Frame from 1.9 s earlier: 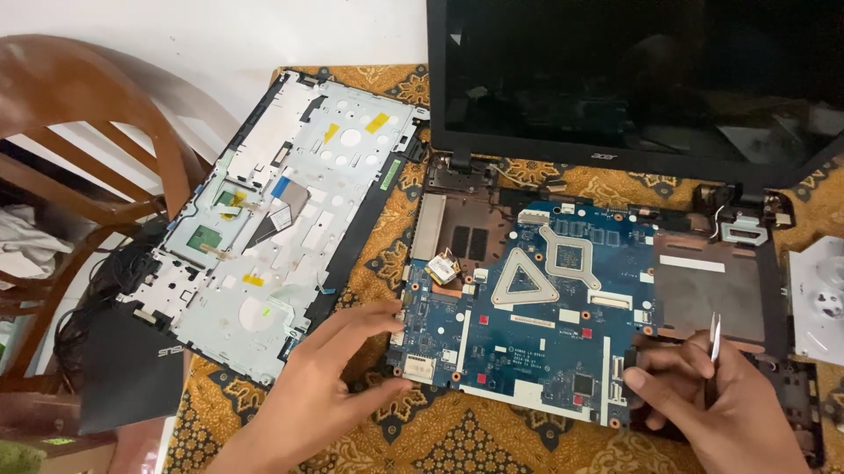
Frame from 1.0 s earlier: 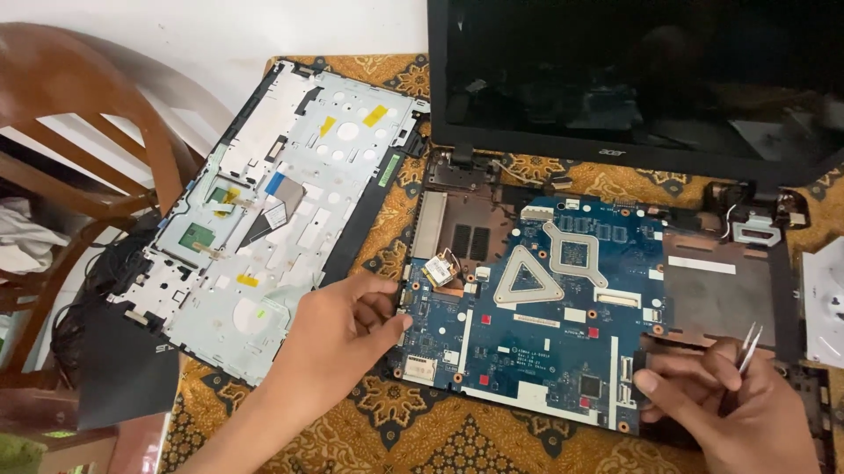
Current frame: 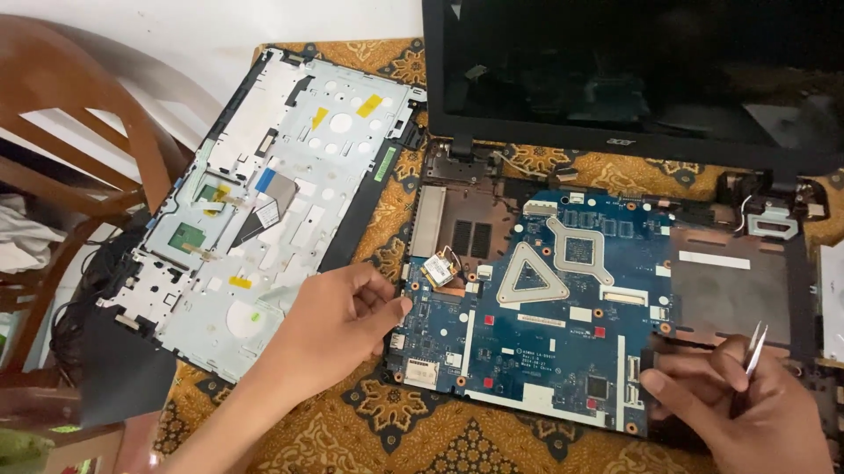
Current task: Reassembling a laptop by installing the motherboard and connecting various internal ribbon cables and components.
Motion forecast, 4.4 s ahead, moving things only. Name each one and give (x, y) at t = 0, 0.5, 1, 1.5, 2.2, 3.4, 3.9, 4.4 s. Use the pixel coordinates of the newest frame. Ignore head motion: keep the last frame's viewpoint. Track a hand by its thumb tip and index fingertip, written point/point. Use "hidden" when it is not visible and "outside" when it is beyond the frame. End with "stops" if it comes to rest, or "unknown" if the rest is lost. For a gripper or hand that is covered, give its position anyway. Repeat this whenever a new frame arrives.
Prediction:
metal tweezers: (750, 363) (741, 364) (738, 365) (744, 369) (731, 365) (757, 368) (741, 351) (733, 358)
left hand: (407, 304)/(397, 319) (403, 301)/(396, 313) (396, 298)/(394, 316) (396, 283)/(402, 273) (403, 298)/(402, 281) (412, 406)/(406, 297) (396, 387)/(387, 335) (395, 385)/(403, 340)
right hand: (662, 377)/(712, 385) (659, 403)/(701, 393) (656, 410)/(697, 392) (659, 420)/(705, 399) (659, 409)/(690, 394) (667, 395)/(716, 386) (663, 378)/(722, 378) (652, 381)/(709, 385)

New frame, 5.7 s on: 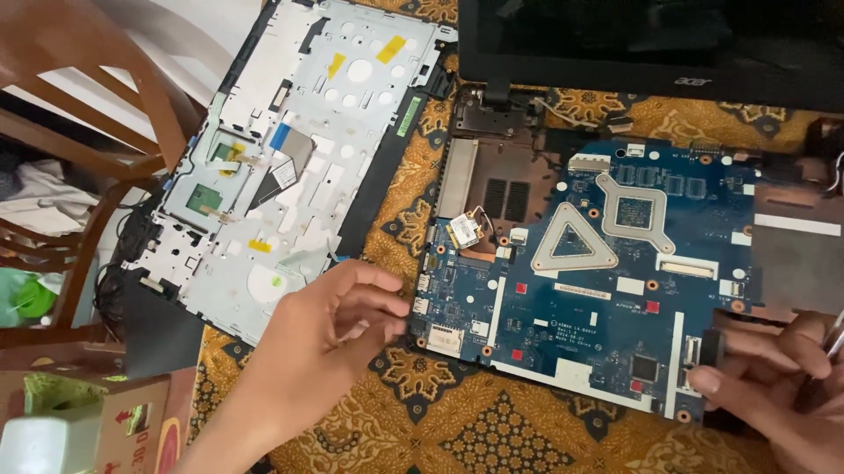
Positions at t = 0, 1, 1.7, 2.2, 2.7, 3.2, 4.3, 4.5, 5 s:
blue laptop motherboard: (583, 280) (582, 269) (584, 270) (586, 269) (585, 271) (590, 271) (596, 279) (608, 280) (601, 278)
metal tweezers: (831, 346) (837, 344) (835, 343) outside (838, 360) (841, 366) (822, 151) (812, 146) (810, 155)
left hand: (386, 330)/(402, 290) outside/(602, 396) outside/(634, 395) (609, 473)/(631, 402) (612, 456)/(628, 406) (616, 384)/(635, 349) (816, 351)/(754, 268) outside/(778, 257) outside/(771, 261)
right hand: (705, 378)/(776, 367) (730, 360)/(800, 371) (726, 358)/(801, 371) (727, 359)/(791, 383) (724, 367)/(787, 384) (722, 374)/(770, 377) (780, 184)/(833, 196) (775, 173)/(837, 198) (775, 186)/(830, 202)

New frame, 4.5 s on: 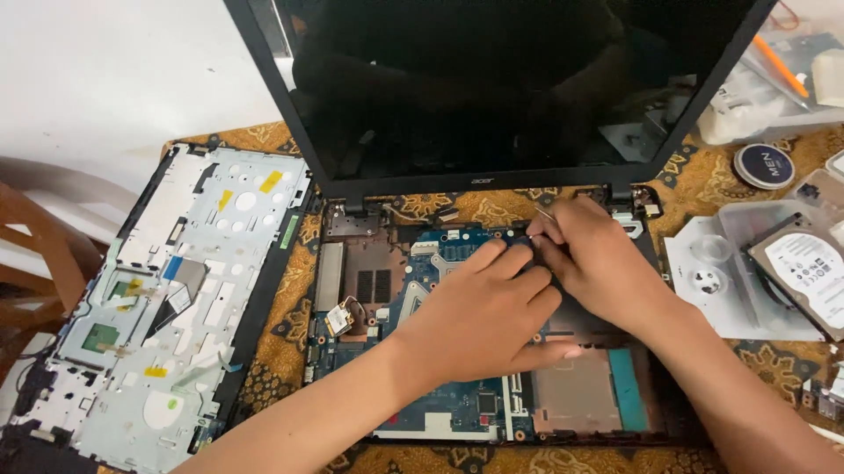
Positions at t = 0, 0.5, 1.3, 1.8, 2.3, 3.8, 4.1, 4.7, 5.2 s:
metal tweezers: (549, 217) (550, 223) (575, 256) (598, 260) (603, 251) (576, 254) (570, 258) hidden hidden
left hand: (574, 350)/(540, 298) (563, 349)/(534, 302) (367, 256)/(388, 244) (348, 252)/(387, 246) (322, 262)/(367, 243) (419, 317)/(418, 248) (429, 308)/(422, 249) (445, 441)/(465, 369) (459, 442)/(476, 419)
right hand: (538, 237)/(571, 249) (542, 245)/(569, 252) (534, 295)/(569, 272) (548, 301)/(574, 287) (555, 302)/(576, 284) (540, 300)/(562, 286) (542, 306)/(569, 290) (551, 454)/(556, 442) (503, 458)/(524, 461)

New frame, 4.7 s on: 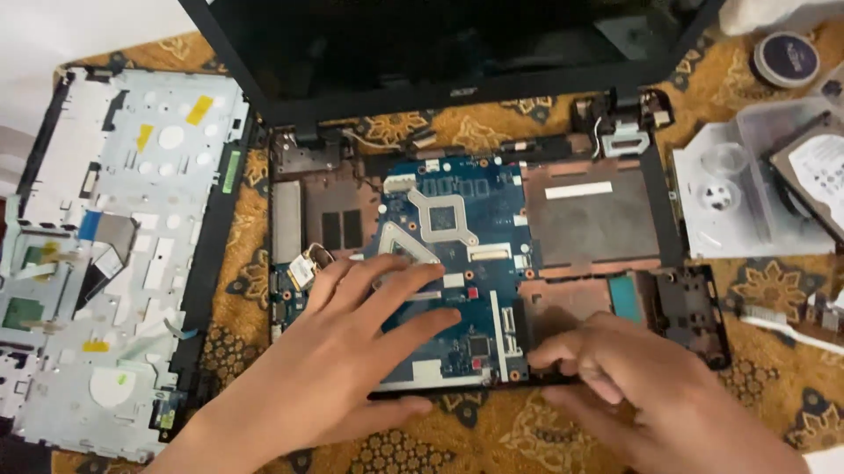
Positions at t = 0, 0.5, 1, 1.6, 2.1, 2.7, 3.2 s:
blue laptop motherboard: (422, 283) (412, 297) (417, 290) (428, 287) (420, 284) (418, 284) (414, 279)
left hand: (439, 401)/(458, 321) (454, 398)/(472, 374) (455, 399)/(482, 379) (461, 406)/(494, 374) (467, 404)/(486, 325) (483, 411)/(474, 291) (484, 406)/(469, 292)
right hand: (552, 395)/(557, 384) (503, 409)/(527, 412) (548, 403)/(605, 412) (554, 398)/(607, 421) (582, 314)/(602, 319) (572, 228)/(529, 181) (574, 195)/(558, 184)

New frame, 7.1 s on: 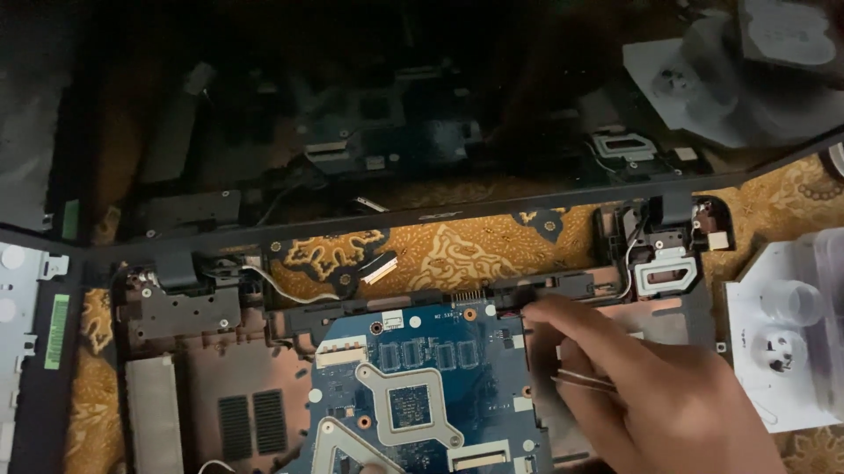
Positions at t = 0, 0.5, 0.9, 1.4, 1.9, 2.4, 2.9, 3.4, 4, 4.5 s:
metal tweezers: (589, 382) (594, 392) (582, 359) (566, 344) (593, 384) (602, 379) outside (568, 450) (566, 433) outside
right hand: (568, 376)/(541, 301) (567, 382)/(537, 308) (572, 369)/(534, 306) (557, 360)/(519, 305) (561, 383)/(519, 341) (564, 381)/(519, 325) outside (505, 471)/(495, 396) (523, 453)/(502, 395) outside/(594, 412)

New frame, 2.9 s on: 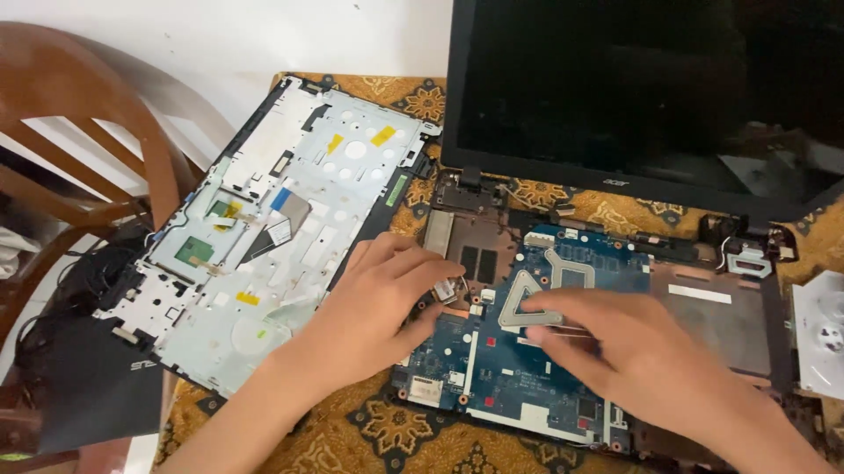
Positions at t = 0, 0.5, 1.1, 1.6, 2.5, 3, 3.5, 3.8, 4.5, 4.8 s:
metal tweezers: (578, 333) (678, 304) (671, 320) (773, 251) (675, 279) (684, 299) (694, 322) stops
small wireless card with wires: (444, 290) (454, 291) (454, 302) (453, 298) (433, 296) (444, 300) (457, 305) (463, 304) (455, 295) (456, 295)
left hand: (438, 308)/(460, 271) (453, 309)/(467, 281) (468, 319)/(475, 287) (482, 313)/(484, 290) (460, 313)/(472, 288) (475, 297)/(473, 299) (480, 289)/(467, 301) (464, 287)/(465, 292) (425, 281)/(442, 261) (418, 294)/(434, 256)
right hand: (536, 340)/(518, 309) (640, 297)/(626, 288) (642, 318)/(625, 302) (731, 254)/(705, 240) (717, 327)/(696, 286) (667, 309)/(675, 274) (489, 300)/(473, 285) (473, 313)/(473, 294) (471, 301)/(477, 274) (471, 299)/(478, 273)

